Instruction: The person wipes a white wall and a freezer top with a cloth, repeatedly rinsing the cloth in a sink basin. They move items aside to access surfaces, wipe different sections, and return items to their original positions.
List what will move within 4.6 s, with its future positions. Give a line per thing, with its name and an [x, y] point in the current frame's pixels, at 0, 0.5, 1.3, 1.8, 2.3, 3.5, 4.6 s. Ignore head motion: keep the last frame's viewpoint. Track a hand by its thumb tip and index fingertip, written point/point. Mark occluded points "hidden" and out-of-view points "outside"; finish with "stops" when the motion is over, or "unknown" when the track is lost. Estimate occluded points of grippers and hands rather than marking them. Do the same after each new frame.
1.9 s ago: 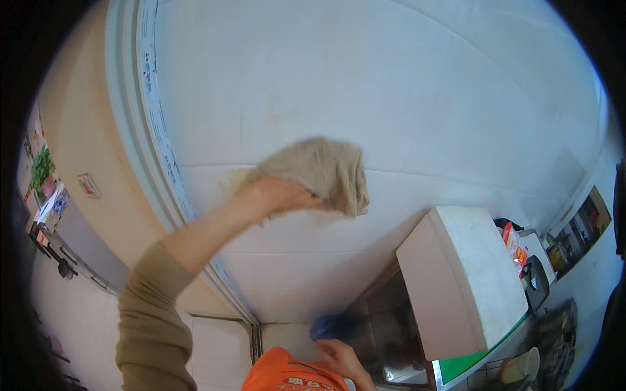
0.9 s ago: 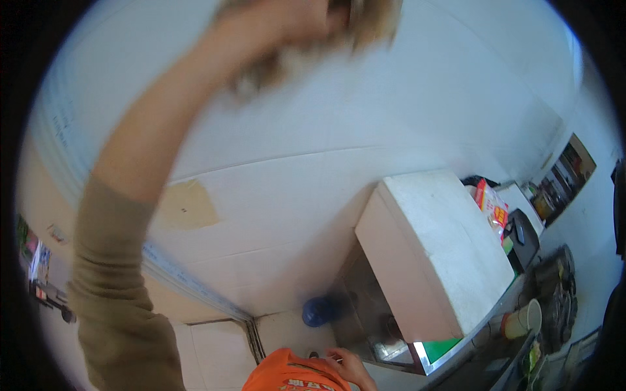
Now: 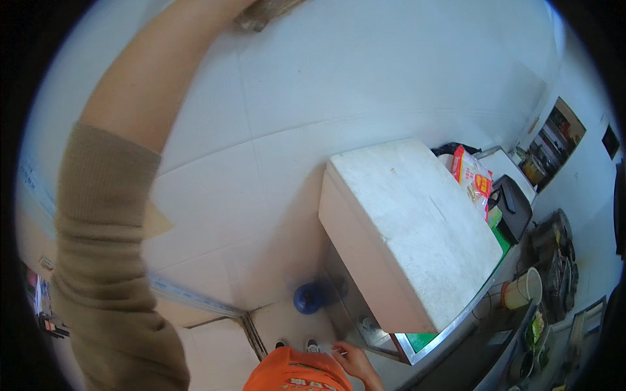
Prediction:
beige cleaning cloth: [266, 12] outside [39, 125] [353, 13] [202, 19] [286, 71] [243, 85]
left hand: outside [264, 5]/[243, 10] unknown
right hand: [333, 353]/[334, 344] [318, 349]/[318, 339] [280, 343]/[278, 333] [311, 340]/[312, 331] [319, 347]/[320, 338] [333, 387]/[338, 379] [501, 268]/[497, 258]

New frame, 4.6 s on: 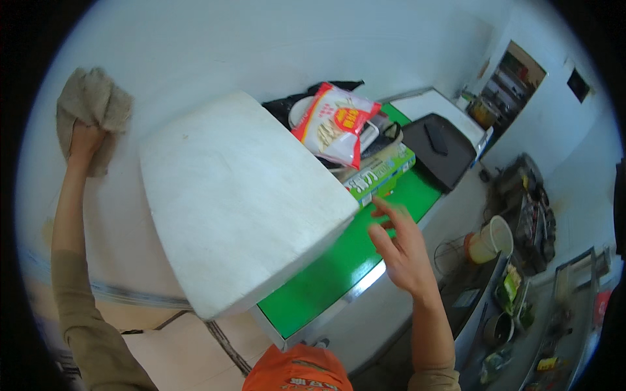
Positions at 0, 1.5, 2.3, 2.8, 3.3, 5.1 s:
beige cleaning cloth: [94, 109] [269, 66] [153, 97] [304, 65] [72, 127] outside
white foam box lid: [240, 200] [472, 198] [473, 188] [493, 212] [491, 185] [389, 201]
left hand: [102, 117]/[95, 104] [270, 84]/[274, 78] [164, 118]/[162, 109] [311, 81]/[312, 74] [94, 111]/[85, 113] outside
right hand: [369, 232]/[373, 216] [506, 243]/[497, 240] [502, 239]/[491, 234] [514, 261]/[504, 257] [509, 238]/[498, 233] [477, 233]/[474, 220]

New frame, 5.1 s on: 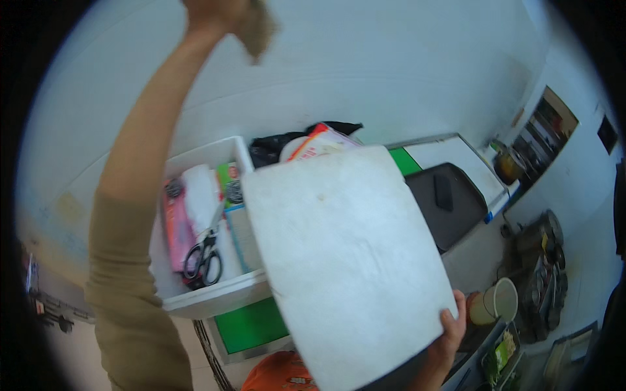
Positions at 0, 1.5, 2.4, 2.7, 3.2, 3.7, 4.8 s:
beige cleaning cloth: [254, 27] [453, 312] [527, 237] [532, 221] [538, 209] [543, 194] [534, 161]
white foam box lid: [347, 259] [331, 252] hidden hidden hidden hidden hidden
left hand: [226, 11]/[223, 14] [445, 294]/[460, 294] [524, 226]/[531, 229] [531, 211]/[535, 217] [536, 201]/[537, 205] [541, 193]/[539, 194] [528, 157]/[528, 160]
right hand: [444, 310]/[450, 293] [421, 353]/[417, 356] [494, 296]/[489, 300] [508, 281]/[506, 283] [538, 228]/[533, 230] [546, 191]/[544, 193] [540, 161]/[539, 162]

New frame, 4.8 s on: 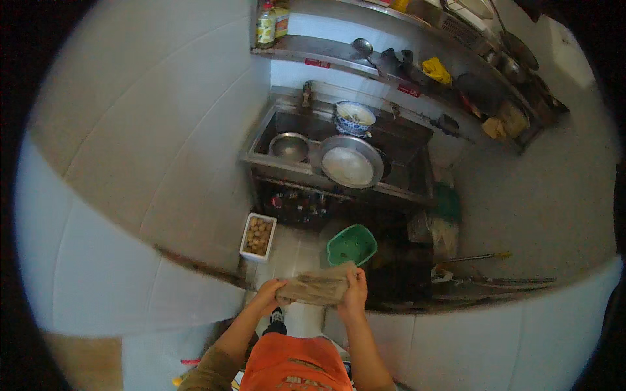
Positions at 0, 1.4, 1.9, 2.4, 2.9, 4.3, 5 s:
beige cleaning cloth: [317, 287] [351, 172] [344, 183] [345, 183] [353, 173] [348, 175] [344, 183]
left hand: [285, 280]/[290, 281] [361, 177]/[362, 173] [349, 173]/[349, 170] [351, 174]/[351, 174] [365, 177]/[362, 178] [358, 175]/[358, 175] [337, 174]/[340, 165]
right hand: [349, 271]/[349, 267] [353, 175]/[357, 176] [343, 181]/[347, 182] [353, 177]/[356, 176] [352, 172]/[352, 175] [349, 175]/[350, 176] [354, 185]/[359, 180]

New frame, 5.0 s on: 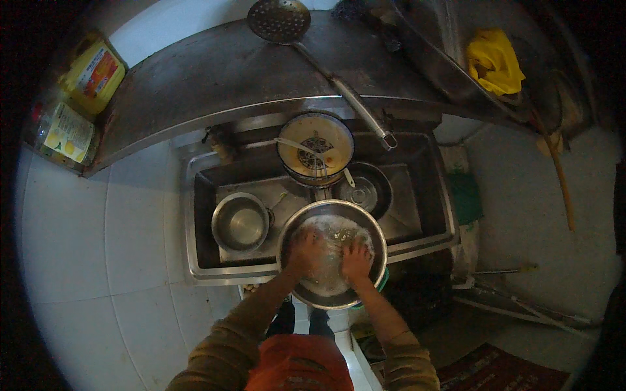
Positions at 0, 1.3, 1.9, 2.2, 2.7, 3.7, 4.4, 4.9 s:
beige cleaning cloth: [331, 260] [328, 262] [343, 245] [332, 257] [334, 253] [339, 252] [342, 233] [368, 253]
left hand: [317, 249]/[317, 234] [321, 253]/[323, 239] [362, 267]/[364, 260] [332, 249]/[330, 243] [339, 261]/[340, 249] [336, 244]/[338, 235] [348, 244]/[349, 233] [377, 244]/[371, 228]
right hand: [345, 255]/[350, 242] [339, 255]/[339, 241] [341, 246]/[341, 235] [331, 251]/[332, 244] [338, 256]/[338, 241] [333, 250]/[332, 245] [345, 231]/[342, 218] [382, 250]/[375, 250]

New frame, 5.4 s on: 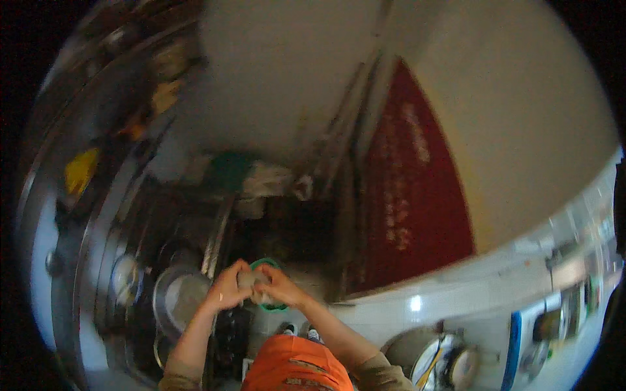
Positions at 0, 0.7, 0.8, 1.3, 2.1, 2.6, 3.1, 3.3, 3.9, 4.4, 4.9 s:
beige cleaning cloth: [250, 282] [494, 325] [512, 316] [544, 279] [559, 266] [571, 254] [576, 255] [578, 257] [587, 255] [587, 253] [592, 256]
left hand: [252, 290]/[247, 274] [497, 319]/[501, 311] [516, 309]/[519, 303] [545, 270]/[547, 271] [557, 263]/[559, 262] [570, 253]/[568, 255] [580, 257]/[579, 258] [580, 257]/[579, 259] [578, 253]/[578, 255] [586, 252]/[586, 255] [593, 260]/[593, 260]
right hand: [254, 285]/[254, 276] [503, 326]/[495, 325] [519, 319]/[513, 319] [551, 282]/[548, 283] [567, 266]/[565, 269] [573, 246]/[571, 248] [578, 262]/[575, 262] [580, 263]/[579, 262] [587, 250]/[587, 249] [589, 250]/[588, 249] [591, 264]/[591, 264]

